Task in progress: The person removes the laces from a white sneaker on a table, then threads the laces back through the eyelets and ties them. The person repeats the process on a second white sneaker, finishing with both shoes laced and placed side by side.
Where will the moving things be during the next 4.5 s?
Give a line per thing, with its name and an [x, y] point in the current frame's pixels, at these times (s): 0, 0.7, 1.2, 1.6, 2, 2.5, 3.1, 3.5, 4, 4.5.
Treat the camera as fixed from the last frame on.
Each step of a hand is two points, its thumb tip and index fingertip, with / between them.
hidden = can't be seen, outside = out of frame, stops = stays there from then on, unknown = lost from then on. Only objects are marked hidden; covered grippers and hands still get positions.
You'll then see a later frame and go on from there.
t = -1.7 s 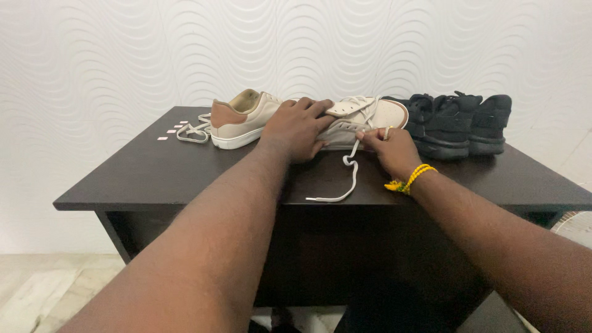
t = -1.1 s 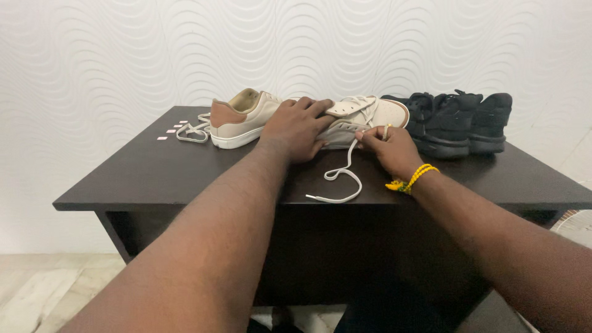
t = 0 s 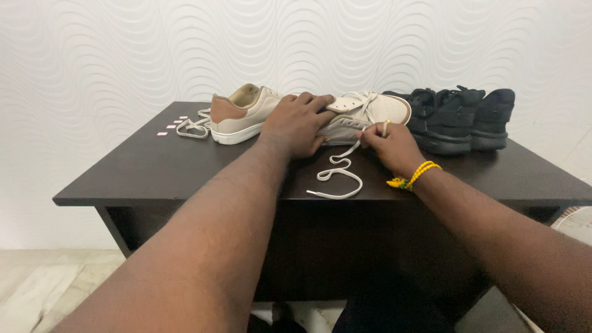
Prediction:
off-white sneaker with tan trim: [348, 117] [347, 120] [345, 117] [344, 122] [340, 120] [337, 129] [337, 126] [334, 128] [341, 127] [339, 131]
white shoelace: [342, 162] [340, 163] [335, 163] [337, 161] [344, 179] [253, 163] [255, 160] [321, 165] stops
left hand: [323, 141]/[332, 115] [321, 141]/[331, 115] [322, 137]/[333, 111] [321, 141]/[328, 112] [341, 194]/[349, 179] [237, 167]/[212, 168] [234, 167]/[232, 162] [220, 139]/[205, 146] [345, 100]/[343, 77] [337, 140]/[333, 110]
right hand: [354, 133]/[361, 146] [350, 141]/[353, 153] [344, 141]/[350, 151] [357, 148]/[354, 120] [357, 151]/[354, 119] [358, 154]/[352, 122] [356, 152]/[352, 121] [355, 152]/[351, 121] [360, 144]/[350, 137] [357, 91]/[360, 89]

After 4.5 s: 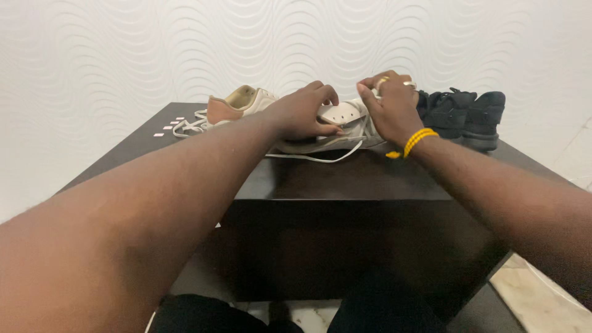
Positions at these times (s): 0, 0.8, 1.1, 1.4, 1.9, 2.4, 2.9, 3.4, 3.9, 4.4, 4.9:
white shoelace: [324, 160] [333, 90] [350, 89] [375, 72] [435, 67] [432, 48] [370, 79] [374, 63] [363, 96] [365, 92] [364, 111]
left hand: [337, 135]/[334, 105] [328, 129]/[322, 99] [324, 125]/[311, 54] [317, 125]/[303, 42] [324, 129]/[321, 56] [319, 119]/[347, 111] [368, 117]/[351, 82] [342, 79]/[342, 92] [349, 93]/[340, 105] [353, 102]/[351, 83] [349, 96]/[349, 95]
right hand: [357, 86]/[360, 85] [326, 105]/[331, 73] [362, 92]/[353, 95] [393, 83]/[393, 93] [473, 10]/[465, 19] [437, 21]/[431, 12] [379, 69]/[367, 65] [407, 48]/[401, 48] [359, 91]/[356, 88] [366, 89]/[366, 89] [359, 101]/[356, 73]

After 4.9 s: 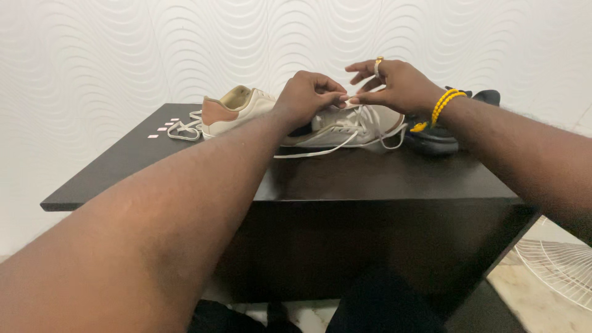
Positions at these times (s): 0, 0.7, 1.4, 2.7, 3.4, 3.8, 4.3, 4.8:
white shoelace: [361, 111] [365, 119] [371, 132] [369, 137] [356, 133] [350, 134] stops
left hand: [345, 96]/[345, 95] [350, 99]/[342, 102] [330, 138]/[336, 129] [329, 140]/[337, 129] [340, 123]/[342, 119] stops
right hand: [355, 101]/[351, 73] [356, 100]/[355, 96] [359, 117]/[352, 114] [360, 122]/[352, 123] [351, 132]/[362, 121] [346, 129]/[356, 129] [345, 128]/[360, 136] [348, 134]/[360, 141]

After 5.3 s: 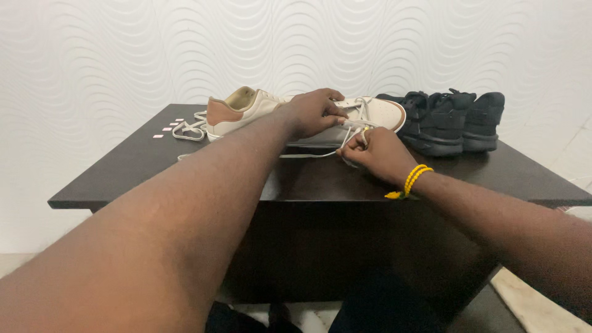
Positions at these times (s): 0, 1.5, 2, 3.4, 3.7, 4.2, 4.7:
white shoelace: [345, 142] [332, 144] [323, 154] [325, 155] [323, 156] [325, 154] [314, 160]
right hand: [341, 151]/[348, 158] [354, 142]/[343, 130] [335, 150]/[330, 142] [343, 142]/[336, 131] [336, 144]/[335, 135] [344, 137]/[343, 123] [324, 161]/[315, 152]

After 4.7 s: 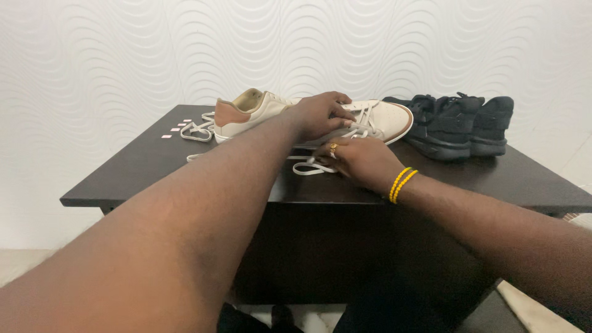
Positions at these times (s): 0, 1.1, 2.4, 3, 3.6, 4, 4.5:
white shoelace: [319, 163] [317, 158] [385, 113] [357, 90] [358, 118] [365, 130] [369, 129]
left hand: [348, 124]/[353, 120] [349, 127]/[355, 122] [325, 158]/[358, 114] [355, 108]/[352, 120] [339, 93]/[341, 102] [340, 88]/[345, 104] [350, 102]/[346, 113]
right hand: [329, 164]/[320, 155] [298, 189]/[286, 167] [426, 71]/[424, 64] [400, 69]/[393, 55] [355, 106]/[353, 93] [385, 110]/[385, 88] [381, 107]/[385, 101]

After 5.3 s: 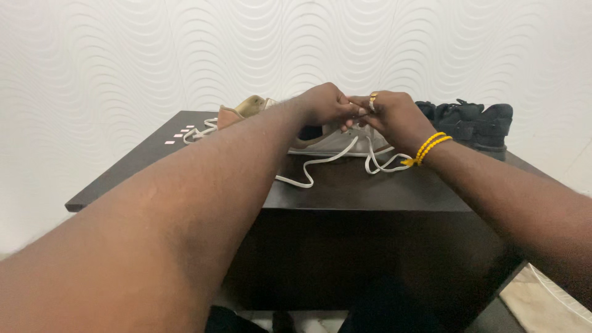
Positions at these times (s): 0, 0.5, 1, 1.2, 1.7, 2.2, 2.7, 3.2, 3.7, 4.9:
left hand: [363, 113]/[350, 126] [355, 121]/[347, 108] [355, 106]/[350, 105] [355, 104]/[352, 102] [357, 105]/[350, 105] [352, 108]/[351, 105] [358, 110]/[359, 105] [350, 91]/[341, 88] [357, 112]/[344, 108] [349, 135]/[337, 116]
right hand: [357, 117]/[347, 98] [380, 110]/[375, 108] [366, 119]/[366, 117] [364, 115]/[366, 118] [363, 114]/[365, 120] [357, 120]/[358, 120] [365, 120]/[368, 121] [358, 112]/[362, 113] [344, 94]/[347, 94] [355, 117]/[361, 115]

